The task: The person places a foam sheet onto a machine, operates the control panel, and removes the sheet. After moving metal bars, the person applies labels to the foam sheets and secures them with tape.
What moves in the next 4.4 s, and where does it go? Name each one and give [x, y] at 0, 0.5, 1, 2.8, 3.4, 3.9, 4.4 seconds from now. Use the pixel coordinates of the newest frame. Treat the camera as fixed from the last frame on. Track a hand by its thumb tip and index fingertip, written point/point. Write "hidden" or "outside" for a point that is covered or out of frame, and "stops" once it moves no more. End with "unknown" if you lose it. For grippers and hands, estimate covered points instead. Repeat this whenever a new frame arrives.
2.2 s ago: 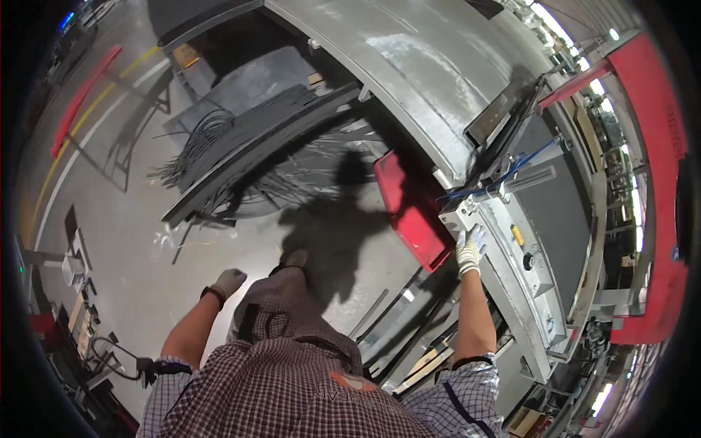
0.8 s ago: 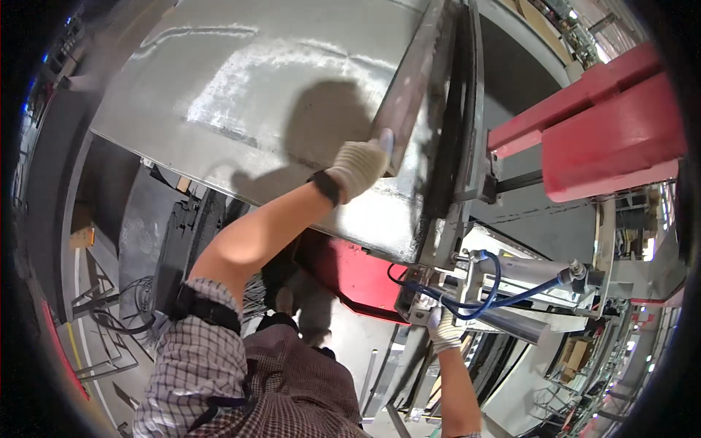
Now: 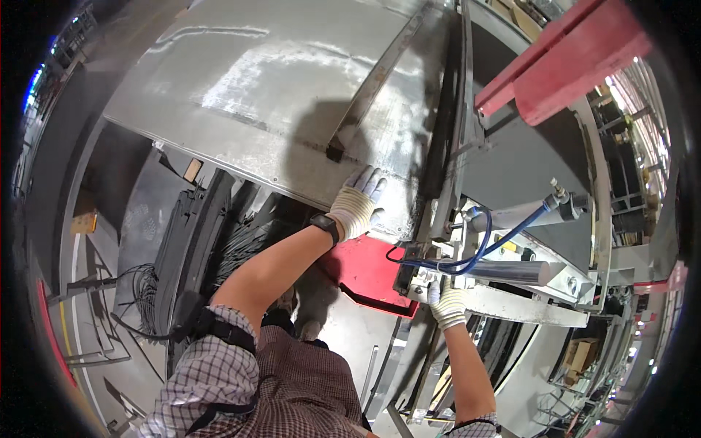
long steel square tube: [375, 83] [375, 83] [375, 83] [375, 83] [406, 57] [450, 73] hidden
sliding metal cutting table: [318, 109] [334, 89] [367, 110] [337, 131] [373, 55] [407, 52] hidden
left hand: [381, 207]/[383, 178] [442, 136]/[431, 142] [451, 125]/[428, 138] [233, 254]/[235, 255] [360, 172]/[360, 123] [419, 178]/[418, 138] [441, 258]/[432, 252]
right hand: [431, 285]/[442, 271] [424, 289]/[430, 281] [422, 286]/[431, 266] [459, 308]/[466, 308] [421, 280]/[430, 280] [431, 288]/[440, 291] [407, 378]/[420, 376]

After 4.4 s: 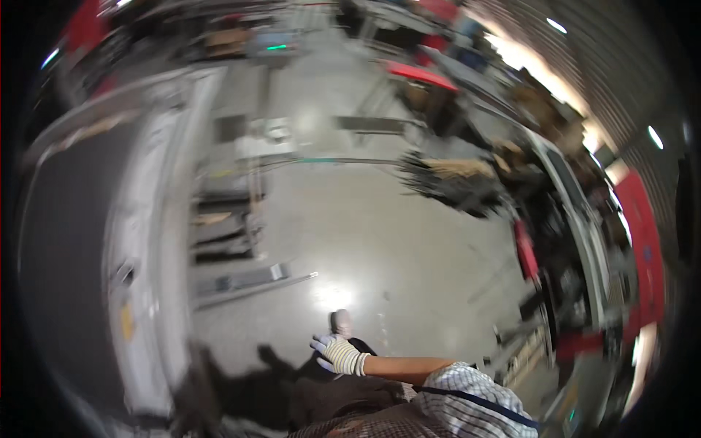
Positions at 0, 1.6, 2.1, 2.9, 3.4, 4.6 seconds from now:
red-edged stool with yellow-green top: hidden [306, 8] [306, 8] [306, 8] [302, 8] [293, 22]
left hand: [196, 390]/[197, 395] [319, 71]/[315, 77] [316, 32]/[314, 35] [298, 24]/[296, 28] [297, 13]/[296, 19] [274, 18]/[274, 21]
right hand: [318, 360]/[312, 343] [349, 85]/[351, 88] [345, 70]/[347, 72] [313, 20]/[312, 22] [326, 37]/[326, 42] [300, 26]/[302, 29]

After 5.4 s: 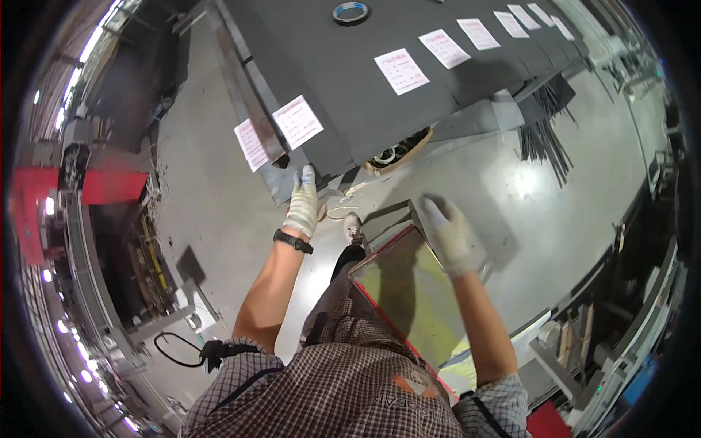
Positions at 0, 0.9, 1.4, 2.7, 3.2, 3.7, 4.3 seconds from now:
bundle of dark foam strips: [283, 88] [300, 105] [309, 124] [341, 155] [341, 155] [341, 155] [350, 165]
roll of black tape: [350, 13] [350, 13] [350, 13] [360, 148] [371, 244] [441, 178] hidden
left hand: [305, 167]/[309, 171] [318, 188]/[320, 188] [322, 198]/[321, 191] [317, 233]/[316, 215] [351, 257]/[353, 249] [317, 263]/[310, 267] [369, 229]/[372, 216]
right hand: [425, 206]/[423, 198] [362, 164]/[362, 170] [384, 171]/[387, 172] [376, 123]/[372, 121] [397, 231]/[410, 241] [434, 215]/[445, 205] [352, 250]/[356, 201]

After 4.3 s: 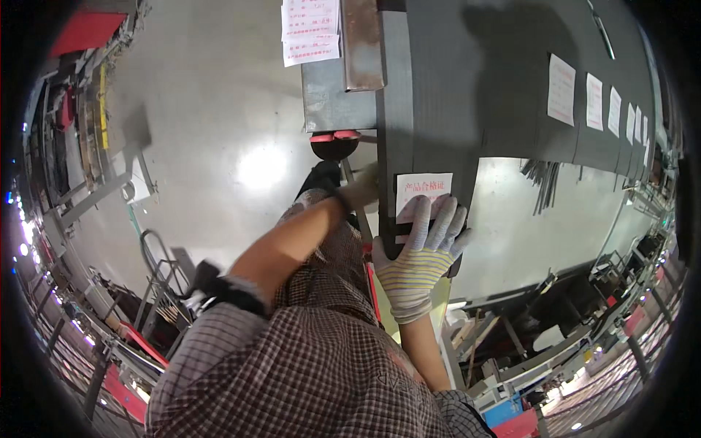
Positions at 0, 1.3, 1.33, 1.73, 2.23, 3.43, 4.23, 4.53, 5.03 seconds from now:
bundle of dark foam strips: [433, 137] [424, 186] [427, 191] [426, 194] [426, 194] [424, 204] [437, 224] [437, 224] [430, 218]
roll of black tape: hidden hidden hidden [413, 297] [473, 214] [476, 198] [458, 296] [488, 229] [331, 247]
left hand: [388, 192]/[396, 178] [410, 244]/[402, 209] [419, 236]/[407, 199] [371, 306]/[363, 293] [409, 206]/[412, 179] [416, 209]/[410, 166] [358, 283]/[356, 278] [384, 214]/[398, 208] [338, 263]/[346, 242]
right hand: [384, 239]/[427, 197] [457, 211]/[468, 221] [455, 206]/[465, 214] [398, 317]/[411, 298] [436, 243]/[482, 208] [470, 208]/[469, 201] [441, 309]/[442, 275] [467, 228]/[472, 217] [386, 254]/[447, 213]

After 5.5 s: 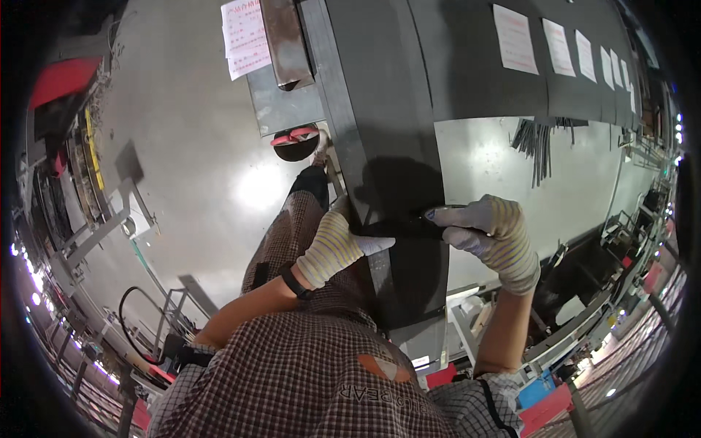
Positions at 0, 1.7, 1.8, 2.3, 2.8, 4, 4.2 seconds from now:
bundle of dark foam strips: [400, 208] [408, 256] [408, 256] [397, 231] [415, 210] [430, 272] [430, 272]
roll of black tape: [449, 216] [483, 191] [467, 196] [326, 201] [349, 246] [467, 231] [465, 253]
rusty square metal bar: [286, 42] [286, 42] [286, 42] [286, 42] [286, 42] outside outside
left hand: [392, 241]/[375, 194] [331, 245]/[326, 242] [363, 213]/[364, 197] [336, 209]/[341, 194] [408, 170]/[410, 143] [352, 98]/[322, 33] [390, 88]/[361, 23]
right hand: [437, 249]/[436, 224] [474, 213]/[474, 196] [446, 209]/[446, 195] [354, 241]/[399, 192] [338, 260]/[341, 230] [464, 225]/[461, 221] [462, 248]/[459, 244]

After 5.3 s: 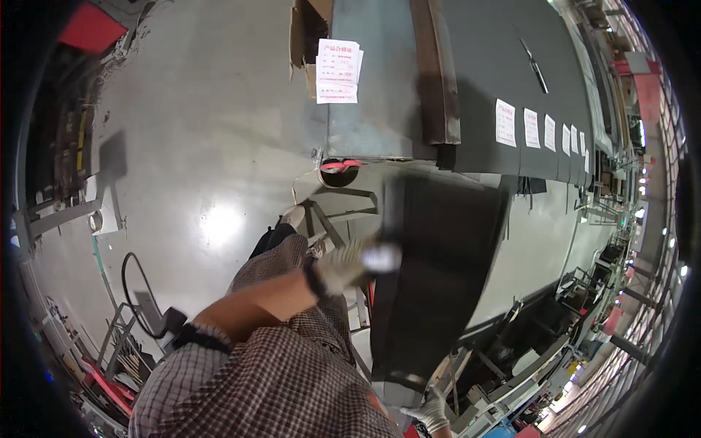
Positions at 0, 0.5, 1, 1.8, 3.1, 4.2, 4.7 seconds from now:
bundle of dark foam strips: [433, 279] [409, 192] [438, 11] stops
roll of black tape: hidden hidden hidden [478, 267] [481, 258] [454, 288] hidden
left hand: [379, 263]/[399, 244] [374, 245]/[393, 240] [434, 248]/[437, 254] [530, 76]/[514, 75] [295, 63]/[291, 61] [439, 122]/[426, 125] [468, 140]/[447, 145]
right hand: [403, 405]/[421, 383] [367, 354]/[413, 333] [438, 306]/[435, 311] [464, 264]/[463, 267] [477, 260]/[474, 259] [458, 281]/[445, 292] [464, 274]/[455, 284]

